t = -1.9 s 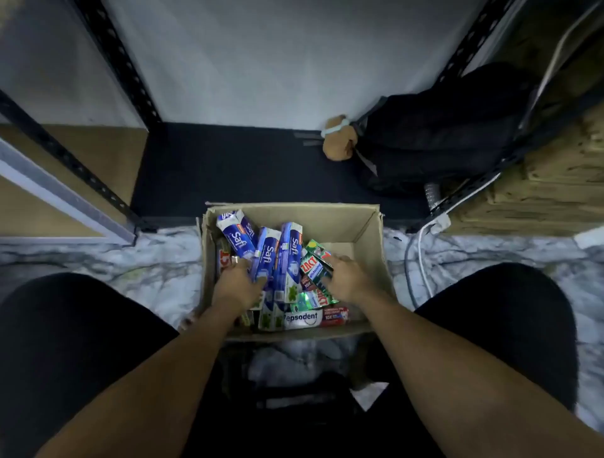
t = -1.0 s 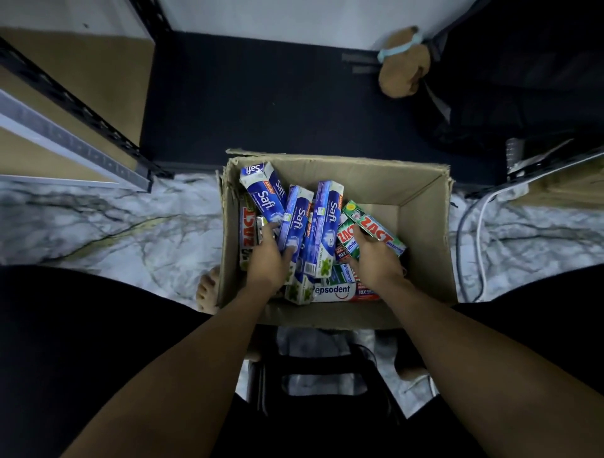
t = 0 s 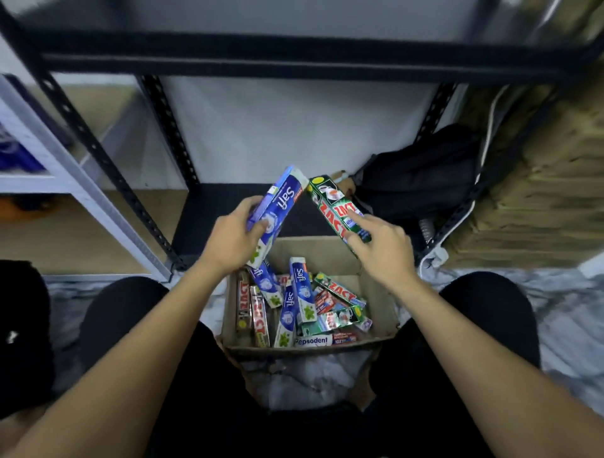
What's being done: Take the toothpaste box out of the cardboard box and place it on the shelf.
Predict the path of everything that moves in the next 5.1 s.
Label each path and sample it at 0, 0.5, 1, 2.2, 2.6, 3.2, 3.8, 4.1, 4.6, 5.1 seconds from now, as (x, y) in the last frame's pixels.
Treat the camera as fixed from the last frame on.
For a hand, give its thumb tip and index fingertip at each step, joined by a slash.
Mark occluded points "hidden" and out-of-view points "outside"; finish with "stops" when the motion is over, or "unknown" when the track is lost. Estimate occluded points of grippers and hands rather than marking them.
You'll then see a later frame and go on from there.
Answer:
blue Safi toothpaste box: (276, 213) (253, 40) outside outside outside outside stops
green Zact toothpaste box: (338, 210) (376, 49) (373, 16) outside outside outside stops
blue Safi toothpaste box: (303, 289) (303, 289) (303, 289) (303, 289) (303, 289) (303, 289) (303, 289) (303, 289) (303, 289) (300, 275)
left hand: (267, 220)/(263, 199) (230, 45)/outside outside outside outside outside (300, 103)/(292, 71) (292, 200)/(285, 177) (269, 258)/(256, 240) (269, 257)/(246, 246)
right hand: (348, 233)/(350, 213) (399, 74)/(410, 33) (394, 9)/outside (412, 2)/outside (414, 1)/outside outside (336, 95)/(333, 74) (319, 193)/(318, 177) (316, 273)/(318, 261) (292, 290)/(309, 270)

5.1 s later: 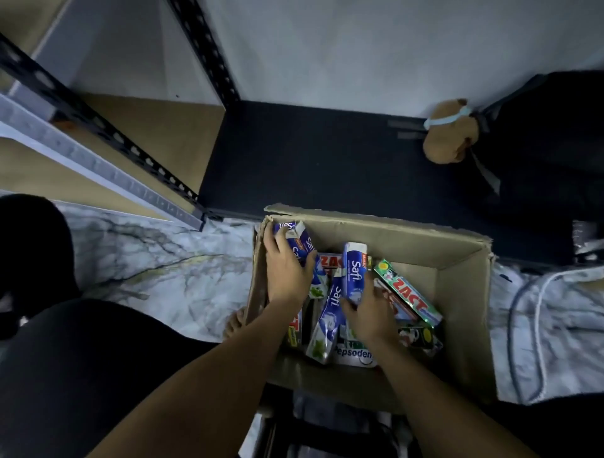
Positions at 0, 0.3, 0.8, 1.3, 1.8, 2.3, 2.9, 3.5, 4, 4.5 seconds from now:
blue Safi toothpaste box: (304, 253) (303, 254) (309, 273) (314, 292) (375, 290) hidden hidden hidden hidden hidden
blue Safi toothpaste box: (355, 276) (358, 279) (375, 305) (424, 319) hidden hidden hidden hidden hidden hidden
left hand: (314, 250)/(284, 227) (313, 247)/(285, 225) (313, 264)/(299, 230) (332, 263)/(316, 205) unknown
right hand: (340, 297)/(369, 270) (344, 307)/(379, 274) (364, 324)/(384, 279) (403, 312)/(428, 250) unknown

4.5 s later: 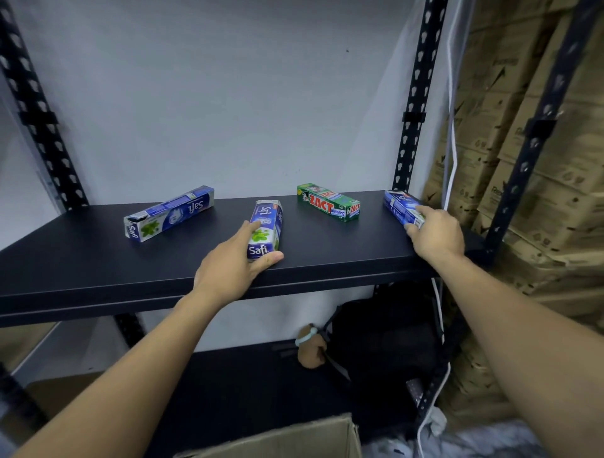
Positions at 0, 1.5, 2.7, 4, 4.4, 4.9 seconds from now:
blue Safi toothpaste box: hidden outside outside (31, 370) (23, 272) (27, 254)
green Zact toothpaste box: outside outside outside (205, 304) (206, 232) (227, 213)
left hand: (281, 251)/(258, 220) outside outside outside/(10, 340) outside/(11, 246) outside
right hand: (408, 225)/(420, 209) outside outside (210, 333)/(208, 303) (195, 264)/(209, 241) (192, 238)/(212, 215)

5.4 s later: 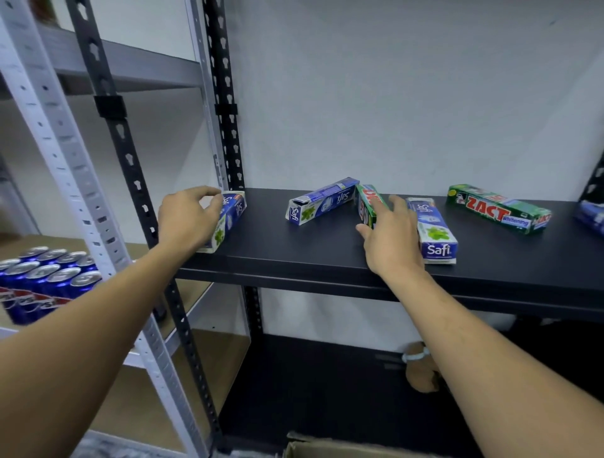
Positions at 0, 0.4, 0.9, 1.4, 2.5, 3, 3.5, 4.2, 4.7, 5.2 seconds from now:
white and red Pepsodent toothpaste box: outside outside outside outside outside outside outside outside outside (446, 424)
left hand: (218, 192)/(219, 192) (284, 247)/(281, 230) (358, 423)/(351, 400) outside outside outside outside outside outside outside/(325, 434)
right hand: (364, 223)/(379, 196) (357, 239)/(359, 223) (388, 418)/(381, 394) outside outside outside outside outside outside outside/(491, 454)

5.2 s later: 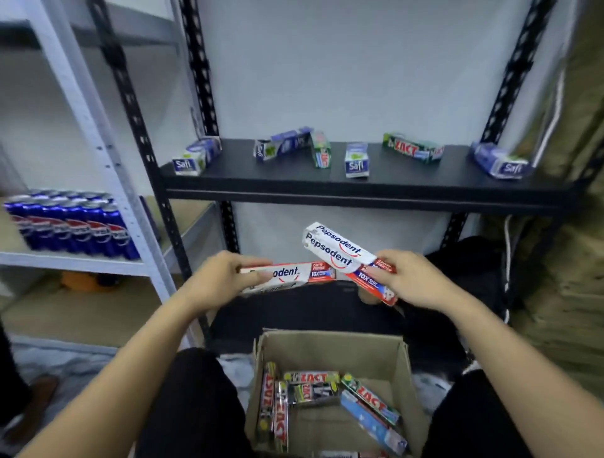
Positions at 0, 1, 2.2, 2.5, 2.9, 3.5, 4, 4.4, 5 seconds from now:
white and red Pepsodent toothpaste box: (349, 262) (388, 153) (393, 144) stops
white and red Pepsodent toothpaste box: (288, 276) (284, 148) (296, 144) stops
silver Zact Smokers toothpaste box: (281, 415) (281, 415) (281, 415) (281, 415) (281, 415) (281, 415) (281, 429) (281, 440) (284, 407)
left hand: (270, 275)/(274, 263) (273, 154)/(266, 148) (293, 155)/(283, 140) (311, 161)/(304, 144) (330, 262)/(326, 248) (305, 424)/(300, 420) (291, 399)/(282, 372) (288, 399)/(288, 387) (292, 402)/(277, 382)
right hand: (366, 269)/(370, 270) (396, 166)/(403, 148) (411, 147)/(411, 137) (395, 170)/(397, 157) (356, 271)/(355, 258) (365, 420)/(364, 404) (359, 412)/(359, 398) (342, 403)/(342, 384) (328, 414)/(326, 389)

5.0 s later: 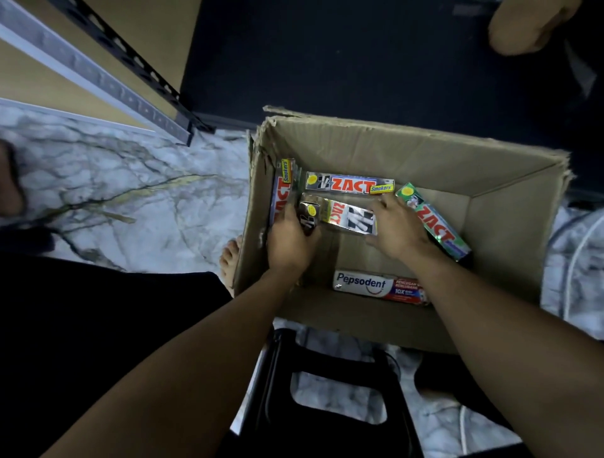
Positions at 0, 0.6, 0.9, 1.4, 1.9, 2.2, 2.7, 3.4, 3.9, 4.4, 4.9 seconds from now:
silver Zact Smokers toothpaste box: (307, 225) (328, 243) (353, 255) hidden hidden hidden hidden hidden hidden hidden hidden
silver Zact Smokers toothpaste box: (347, 216) (393, 242) (469, 233) hidden hidden hidden hidden hidden hidden hidden hidden
left hand: (317, 227)/(296, 196) (344, 223)/(323, 195) (376, 217)/(351, 201) unknown
right hand: (367, 241)/(372, 207) (405, 268)/(411, 237) (479, 262)/(483, 223) unknown

